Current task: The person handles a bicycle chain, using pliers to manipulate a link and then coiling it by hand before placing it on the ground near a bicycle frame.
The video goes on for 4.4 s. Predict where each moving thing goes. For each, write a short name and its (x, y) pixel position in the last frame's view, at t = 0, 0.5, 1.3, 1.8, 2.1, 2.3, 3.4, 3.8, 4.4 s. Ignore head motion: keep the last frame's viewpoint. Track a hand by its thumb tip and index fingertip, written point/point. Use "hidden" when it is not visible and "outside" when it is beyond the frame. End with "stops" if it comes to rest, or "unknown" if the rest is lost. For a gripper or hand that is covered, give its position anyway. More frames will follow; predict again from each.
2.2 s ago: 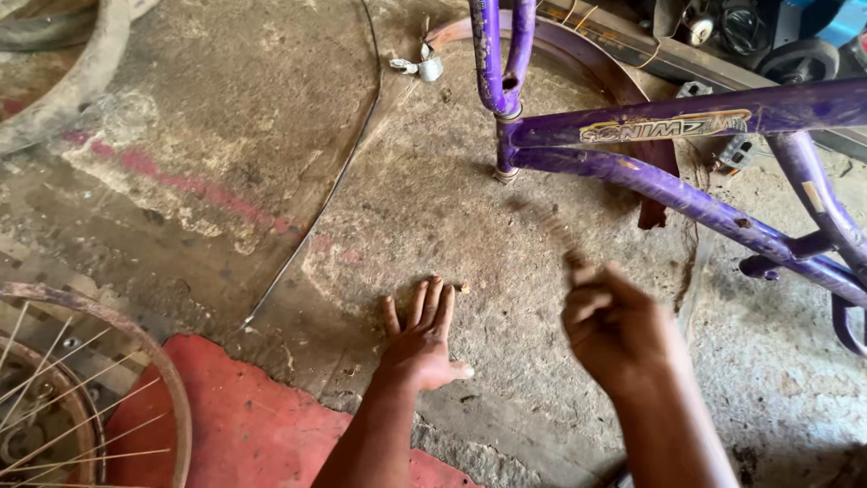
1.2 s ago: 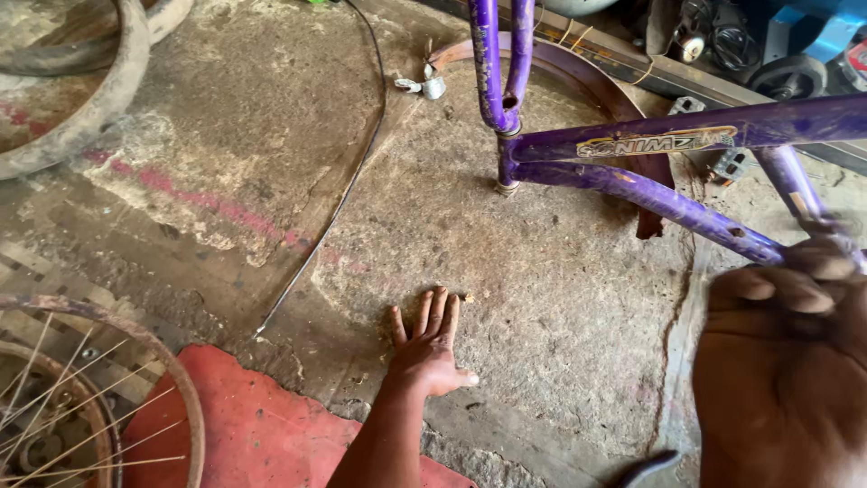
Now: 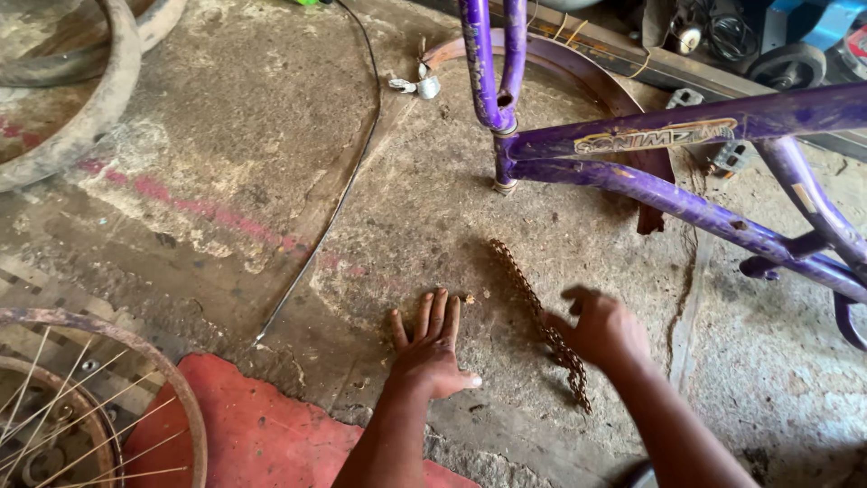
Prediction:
rusty bicycle chain: (545, 323) (576, 264) (586, 271) (526, 292) (522, 296) (519, 295) outside outside outside
left hand: (478, 383)/(450, 296) (481, 386)/(453, 296) (479, 384)/(453, 296) (478, 386)/(450, 295) (477, 382)/(450, 295) (481, 351)/(451, 288) (736, 225)/(739, 177) unknown
right hand: (541, 311)/(562, 293) (596, 304)/(570, 293) (592, 296)/(576, 293) (546, 344)/(549, 334) (543, 322)/(526, 326) (537, 339)/(534, 331) outside outside outside

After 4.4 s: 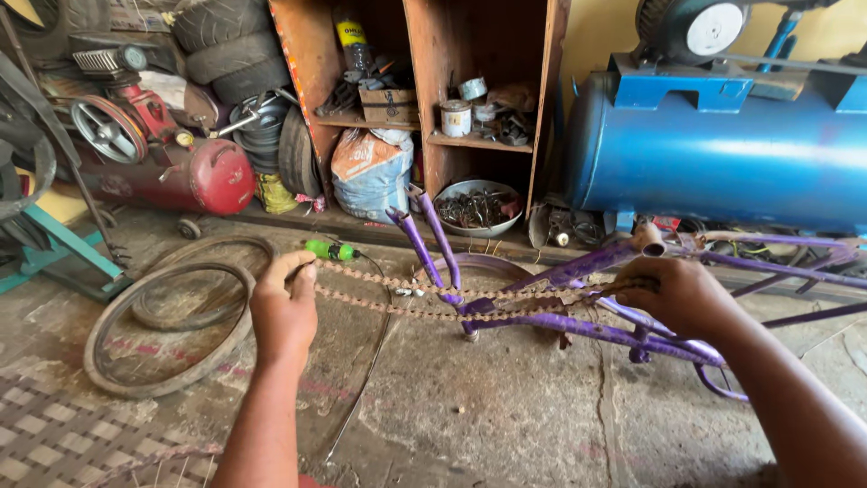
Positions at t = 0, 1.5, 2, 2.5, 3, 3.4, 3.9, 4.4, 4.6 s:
rusty bicycle chain: (454, 304) (486, 345) (530, 290) (544, 285) (558, 282) (546, 275) (534, 289) (472, 288) (469, 302)
left hand: (307, 270)/(309, 257) (498, 290)/(493, 248) (523, 340)/(519, 325) (542, 344)/(536, 339) (504, 337)/(507, 340) (470, 311)/(475, 297) (468, 316)/(466, 288) (408, 250)/(391, 229) (453, 256)/(458, 238)
right hand: (614, 297)/(624, 287) (505, 304)/(500, 281) (572, 225)/(569, 228) (592, 204)/(590, 214) (635, 199)/(635, 207) (642, 204)/(641, 213) (632, 215)/(627, 221) (559, 309)/(554, 312) (515, 333)/(506, 309)

